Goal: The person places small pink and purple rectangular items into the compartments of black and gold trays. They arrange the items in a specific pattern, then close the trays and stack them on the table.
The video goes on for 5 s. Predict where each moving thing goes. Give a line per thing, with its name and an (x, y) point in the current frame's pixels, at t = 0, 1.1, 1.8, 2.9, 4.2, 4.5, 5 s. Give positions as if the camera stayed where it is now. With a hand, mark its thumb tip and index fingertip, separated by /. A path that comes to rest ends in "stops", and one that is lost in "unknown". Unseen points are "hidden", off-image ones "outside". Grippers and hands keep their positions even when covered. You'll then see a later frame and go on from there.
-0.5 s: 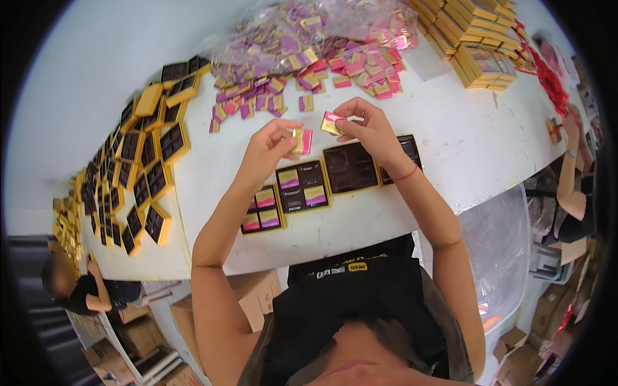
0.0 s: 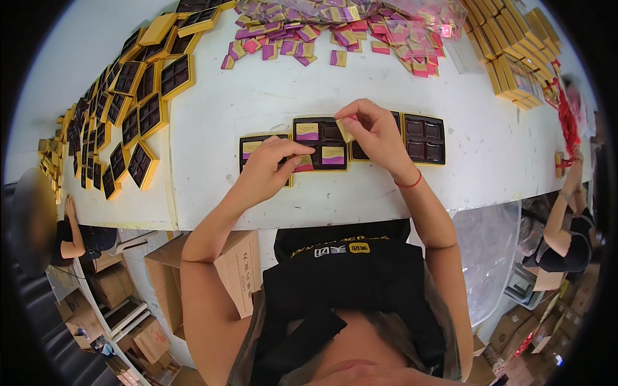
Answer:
pink and gold rectangular packet: (345, 128) (328, 132) stops
purple and gold rectangular packet: (339, 58) (339, 58) (339, 58) (391, 108) (388, 155) (384, 157) (392, 156)
purple and gold rectangular packet: (306, 59) (306, 59) (306, 59) (304, 53) (375, 130) stops
left hand: (298, 160)/(310, 150) (296, 184)/(316, 159) (300, 188)/(316, 163) (309, 60)/(302, 52) (355, 175)/(370, 127) (357, 174)/(367, 129) (377, 56)/(375, 43)
right hand: (346, 124)/(334, 115) (337, 149)/(333, 128) (334, 182)/(333, 134) (397, 115)/(390, 93) (395, 156)/(386, 145) (391, 182)/(393, 165) (415, 77)/(420, 67)

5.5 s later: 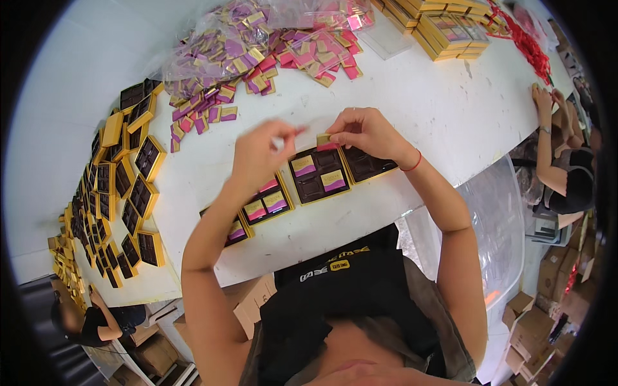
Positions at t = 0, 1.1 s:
pink and gold rectangular packet: (299, 130) (311, 187)
pink and gold rectangular packet: (327, 143) (327, 158)
right hand: (334, 140)/(332, 136) (342, 112)/(341, 104)

